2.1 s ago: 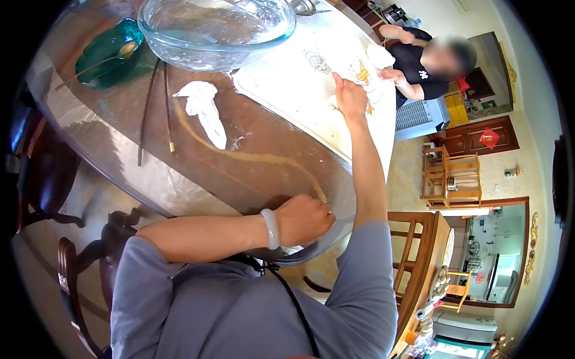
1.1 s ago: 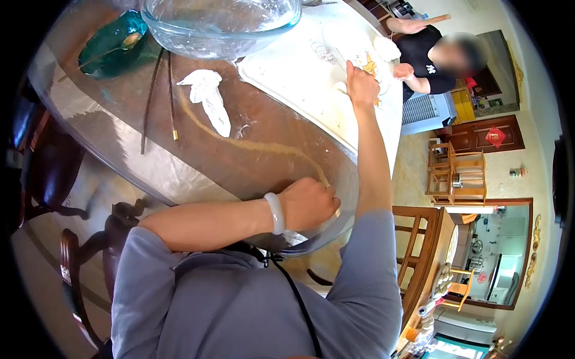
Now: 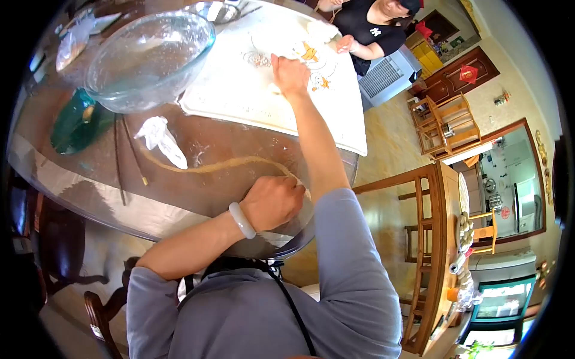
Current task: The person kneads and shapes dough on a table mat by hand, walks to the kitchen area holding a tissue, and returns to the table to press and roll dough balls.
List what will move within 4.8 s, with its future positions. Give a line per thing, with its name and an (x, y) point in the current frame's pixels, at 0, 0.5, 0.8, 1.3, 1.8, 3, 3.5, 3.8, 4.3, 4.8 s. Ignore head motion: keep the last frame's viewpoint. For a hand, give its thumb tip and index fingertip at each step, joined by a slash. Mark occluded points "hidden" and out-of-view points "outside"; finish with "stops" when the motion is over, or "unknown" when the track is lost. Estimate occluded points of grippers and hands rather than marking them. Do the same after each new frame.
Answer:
white dough ball: (278, 87) (279, 117) (277, 101) (276, 106) (294, 109) (306, 113) (323, 134) (311, 123) (312, 118) (311, 126)
left hand: (297, 200)/(293, 198) (297, 197)/(294, 195) (297, 199)/(293, 197) (302, 189)/(301, 187) (306, 136)/(302, 126) (324, 93)/(303, 96) (343, 114)/(323, 114) (334, 100)/(314, 101) (340, 93)/(319, 98) (335, 105)/(314, 105)
right hand: (271, 57)/(280, 68) (276, 100)/(287, 102) (265, 75)/(277, 85) (274, 90)/(282, 91) (304, 100)/(309, 103) (330, 118)/(333, 118) (333, 127)/(329, 126) (330, 128)/(330, 124) (331, 124)/(329, 124) (336, 123)/(334, 126)

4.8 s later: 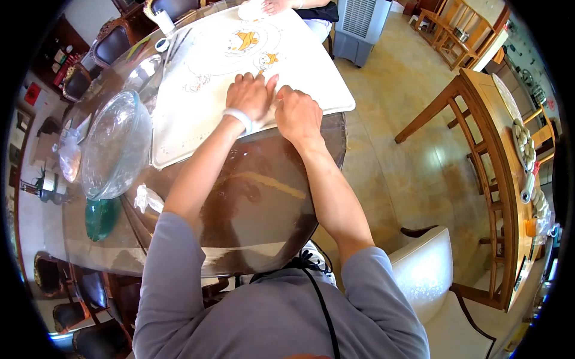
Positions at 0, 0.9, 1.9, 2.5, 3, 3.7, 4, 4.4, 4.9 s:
white dough ball: (266, 114) (273, 116) (270, 109) (265, 106) (257, 108) (262, 101) (233, 104) (239, 105) (239, 120)
left hand: (274, 79)/(259, 91) (276, 95)/(265, 91) (277, 91)/(258, 97) (278, 72)/(259, 94) (259, 80)/(252, 92) (263, 68)/(249, 88) (214, 70)/(213, 95) (256, 72)/(241, 83) (251, 85)/(236, 94)
right hand: (280, 98)/(285, 101) (287, 91)/(290, 90) (290, 92)/(288, 91) (287, 88)/(288, 86) (288, 91)/(288, 89) (288, 89)/(289, 86) (286, 91)/(287, 88) (283, 93)/(284, 88) (278, 94)/(278, 91)

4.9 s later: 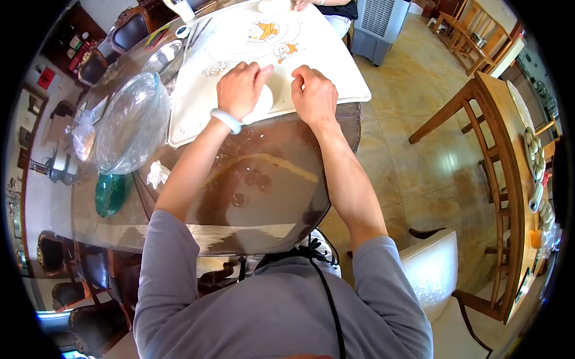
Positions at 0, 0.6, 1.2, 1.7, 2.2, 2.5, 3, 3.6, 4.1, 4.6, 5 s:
white dough ball: (258, 102) (260, 86) (269, 95) (263, 88) (267, 102) (270, 89) (264, 88) (272, 94) (258, 84) (260, 103) (253, 94)
left hand: (272, 69)/(256, 78) (268, 59)/(256, 72) (269, 72)/(261, 76) (271, 58)/(260, 72) (275, 75)/(264, 81) (280, 59)/(267, 73) (267, 49)/(262, 69) (286, 69)/(267, 83) (261, 48)/(251, 67) (269, 73)/(252, 79) (264, 63)/(250, 78)
right hand: (297, 80)/(298, 77) (296, 82)/(296, 78) (294, 81)/(291, 78) (296, 79)/(294, 76) (291, 81)/(293, 80) (292, 77)/(292, 74) (297, 80)/(298, 78) (293, 77)/(293, 75) (298, 81)/(299, 79) (286, 84)/(286, 81) (296, 83)/(296, 80)

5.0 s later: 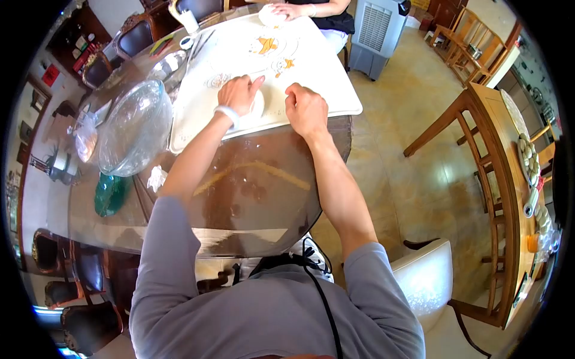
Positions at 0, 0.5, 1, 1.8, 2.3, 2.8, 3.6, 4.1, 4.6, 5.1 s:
white dough ball: (252, 107) (243, 106) (255, 113) (252, 114) (257, 103) (249, 113) (258, 104) (263, 110) (261, 105) (267, 112)
left hand: (262, 77)/(249, 91) (252, 70)/(238, 86) (267, 86)/(251, 94) (258, 89)/(248, 96) (262, 76)/(251, 93) (254, 86)/(241, 99) (265, 77)/(250, 96) (271, 99)/(260, 97) (268, 78)/(252, 96) (272, 94)/(257, 97)

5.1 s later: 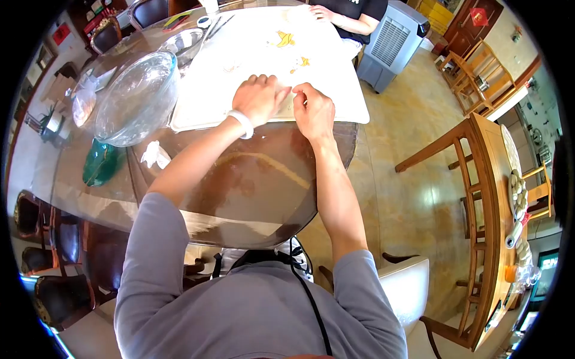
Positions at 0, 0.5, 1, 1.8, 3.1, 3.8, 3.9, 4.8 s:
white dough ball: (279, 105) (274, 92) (268, 98) (261, 108) (243, 121) (248, 106) (247, 107) (241, 108)
left hand: (287, 89)/(271, 88) (283, 65)/(268, 75) (267, 90)/(257, 82) (219, 158)/(220, 166) (225, 167)/(222, 175) stops
right hand: (300, 94)/(299, 94) (302, 93)/(299, 90) (297, 93)/(296, 90) (246, 81)/(262, 87) (226, 86)/(241, 94) (222, 75)/(236, 85) (226, 65)/(237, 84) (213, 88)/(223, 95)

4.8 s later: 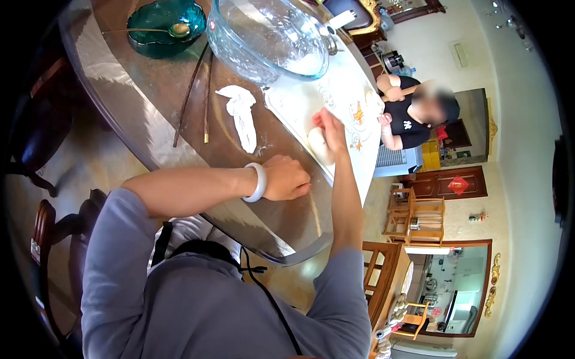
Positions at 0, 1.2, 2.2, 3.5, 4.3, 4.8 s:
white dough ball: (320, 144) (306, 113) (304, 113) (305, 129) (307, 114) (313, 121)
left hand: (306, 188)/(292, 187) (306, 188)/(295, 187) (306, 204)/(295, 202) (305, 194)/(294, 192) (305, 206)/(293, 203) (306, 198)/(293, 195)
right hand: (321, 111)/(315, 120) (309, 83)/(313, 96) (310, 83)/(312, 90) (310, 99)/(309, 106) (312, 79)/(315, 89) (332, 104)/(330, 115)

